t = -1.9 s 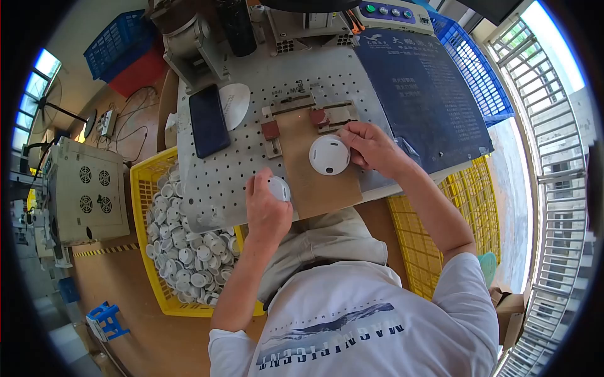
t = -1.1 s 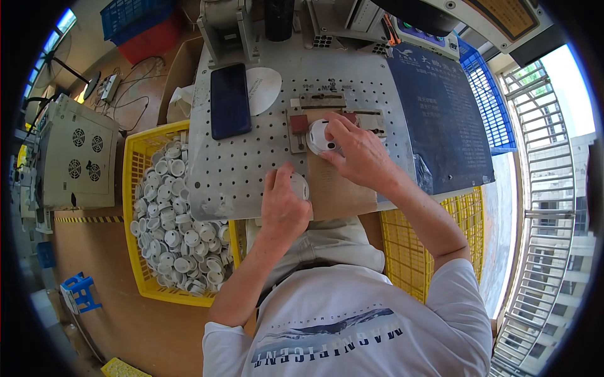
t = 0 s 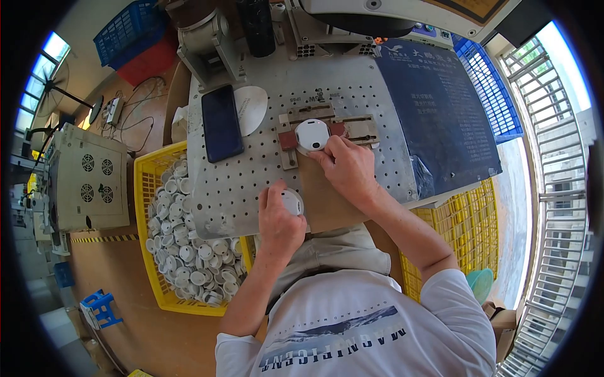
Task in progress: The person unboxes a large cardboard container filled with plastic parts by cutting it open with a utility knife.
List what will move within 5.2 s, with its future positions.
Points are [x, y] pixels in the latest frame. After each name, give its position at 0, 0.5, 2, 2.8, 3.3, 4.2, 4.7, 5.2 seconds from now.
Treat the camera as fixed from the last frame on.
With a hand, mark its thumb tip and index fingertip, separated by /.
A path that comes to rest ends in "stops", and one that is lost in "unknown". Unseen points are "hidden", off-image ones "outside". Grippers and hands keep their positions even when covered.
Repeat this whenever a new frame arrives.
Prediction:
white round plastic cap with black holes: [312, 135] [313, 135] [189, 260] hidden hidden hidden hidden hidden
left hand: [296, 215]/[293, 206] [295, 214]/[292, 206] [197, 297]/[199, 297] [250, 300]/[250, 299] [294, 269]/[295, 260] [250, 270]/[251, 256] [295, 260]/[294, 252] [351, 251]/[342, 239]
right hand: [314, 154]/[333, 155] [318, 154]/[334, 154] [203, 275]/[183, 248] [227, 246]/[221, 237] [248, 233]/[250, 228] [285, 253]/[282, 248] [458, 242]/[452, 247] [464, 293]/[462, 291]

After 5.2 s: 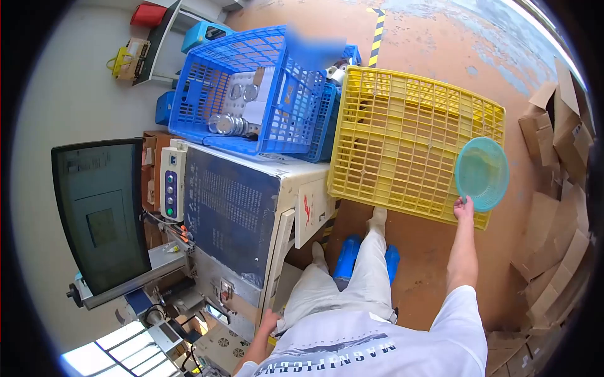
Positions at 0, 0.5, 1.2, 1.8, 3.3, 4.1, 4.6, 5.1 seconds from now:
teal plastic colander: [482, 173] [329, 187] [211, 236] hidden hidden hidden hidden hidden
left hand: [278, 317]/[273, 314] [291, 281]/[296, 282] [299, 249]/[303, 249] [475, 259]/[471, 257] outside outside outside outside
right hand: [467, 194]/[463, 195] [370, 224]/[370, 225] [423, 264]/[420, 264] [413, 325]/[412, 323] outside outside outside outside

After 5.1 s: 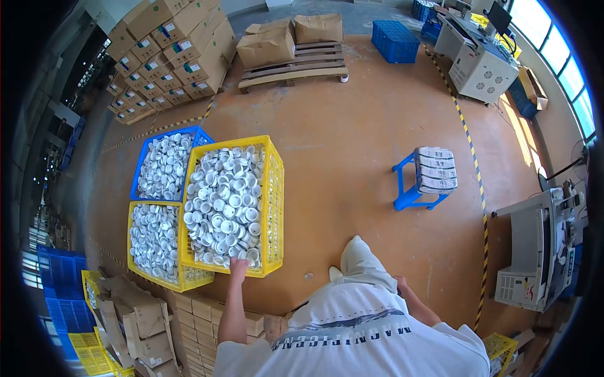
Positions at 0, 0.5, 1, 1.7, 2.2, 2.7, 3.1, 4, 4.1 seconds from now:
large taped cardboard box: [265, 47] [265, 47] [265, 47] [265, 47] [265, 47] [267, 47] [268, 47] [261, 61] [261, 62]
left hand: [245, 262]/[242, 261] [274, 195]/[274, 196] [234, 110]/[233, 110] [238, 57]/[237, 58] [237, 37]/[236, 38] [242, 40]/[241, 41] [242, 41]/[241, 42] [232, 51]/[232, 53] [232, 51]/[232, 53]
right hand: [390, 278]/[388, 279] [371, 143]/[371, 144] [317, 78]/[317, 80] [299, 37]/[299, 38] [282, 31]/[283, 32] [278, 29]/[283, 28] [279, 28]/[284, 28] [269, 45]/[270, 46] [270, 45]/[271, 46]

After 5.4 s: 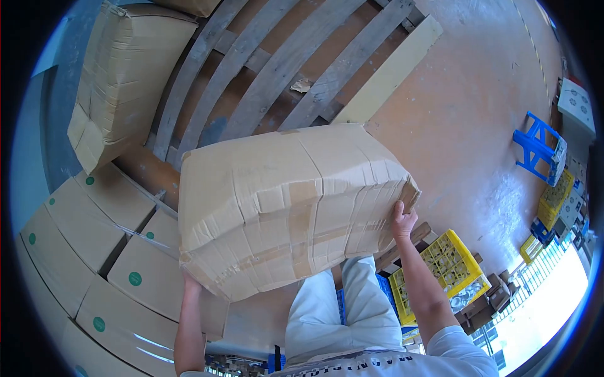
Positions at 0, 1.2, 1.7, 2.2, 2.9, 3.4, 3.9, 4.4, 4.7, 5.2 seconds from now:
large taped cardboard box: [294, 209] [420, 249] [537, 249] [548, 252] [542, 264] [535, 264] [538, 267] [538, 261] [538, 262] [539, 266]
left hand: [196, 245]/[204, 239] [518, 218]/[507, 207] [568, 277]/[565, 271] [554, 285]/[552, 281] [543, 285]/[541, 282] [554, 267]/[553, 264] [558, 262]/[558, 259] [557, 256]/[556, 254] [556, 258]/[556, 255] [555, 262]/[554, 259]
right hand: [399, 200]/[400, 202] [500, 255]/[489, 257] [521, 304]/[511, 304] [520, 306]/[513, 305] [525, 303]/[521, 302] [519, 296]/[515, 295] [528, 291]/[525, 290] [529, 284]/[526, 284] [531, 282]/[528, 282] [533, 285]/[531, 284]

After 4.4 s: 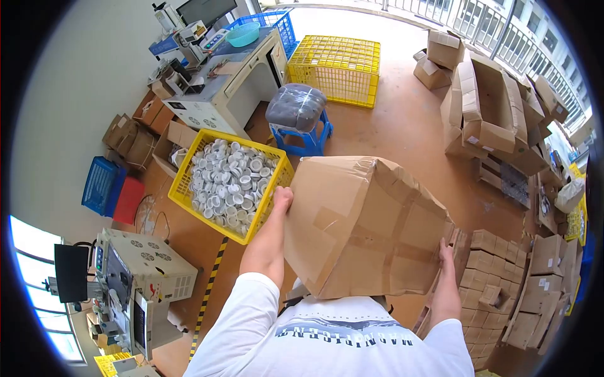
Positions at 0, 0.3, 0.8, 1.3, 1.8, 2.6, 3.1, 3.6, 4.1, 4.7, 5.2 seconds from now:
large taped cardboard box: [366, 228] [367, 169] [370, 86] [360, 60] [330, 41] stops
orange and black utility knife: hidden hidden hidden hidden [228, 21] hidden hidden hidden hidden outside [317, 6]
left hand: [286, 189]/[285, 193] [293, 127]/[291, 133] [312, 49]/[310, 54] [310, 32]/[308, 37] [292, 28]/[293, 31] [293, 38]/[293, 40] [239, 39]/[241, 41] [217, 41]/[216, 42] [211, 42]/[211, 44] [274, 6]/[276, 5] [300, 11]/[301, 11]
right hand: [442, 238]/[444, 246] [436, 169]/[439, 181] [426, 80]/[429, 89] [403, 47]/[407, 54] [359, 20]/[364, 24] [356, 21]/[362, 26] [357, 23]/[364, 27] [360, 35]/[359, 36] [343, 36]/[343, 36] [308, 5]/[307, 9] [316, 7]/[316, 10]

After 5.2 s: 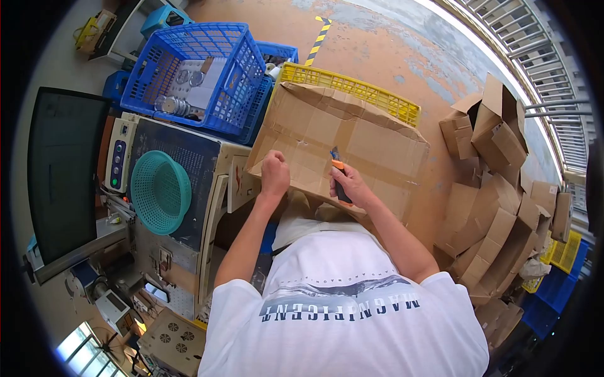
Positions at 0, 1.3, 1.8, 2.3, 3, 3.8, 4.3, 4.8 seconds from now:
orange and black utility knife: [340, 176] [271, 127] [273, 129] [328, 151] [441, 204] [442, 191] [445, 187] [444, 179]
left hand: [281, 163]/[282, 160] [255, 141]/[256, 144] [255, 142]/[256, 145] [254, 141]/[255, 144] [257, 142]/[254, 145] [422, 165]/[427, 156] [407, 175]/[412, 166] [393, 180]/[401, 171]
right hand: [334, 167]/[332, 175] [275, 133]/[276, 129] [280, 135]/[281, 131] [331, 153]/[334, 152] [431, 196]/[434, 197] [437, 179]/[435, 185] [439, 174]/[435, 180] [438, 175]/[435, 179]

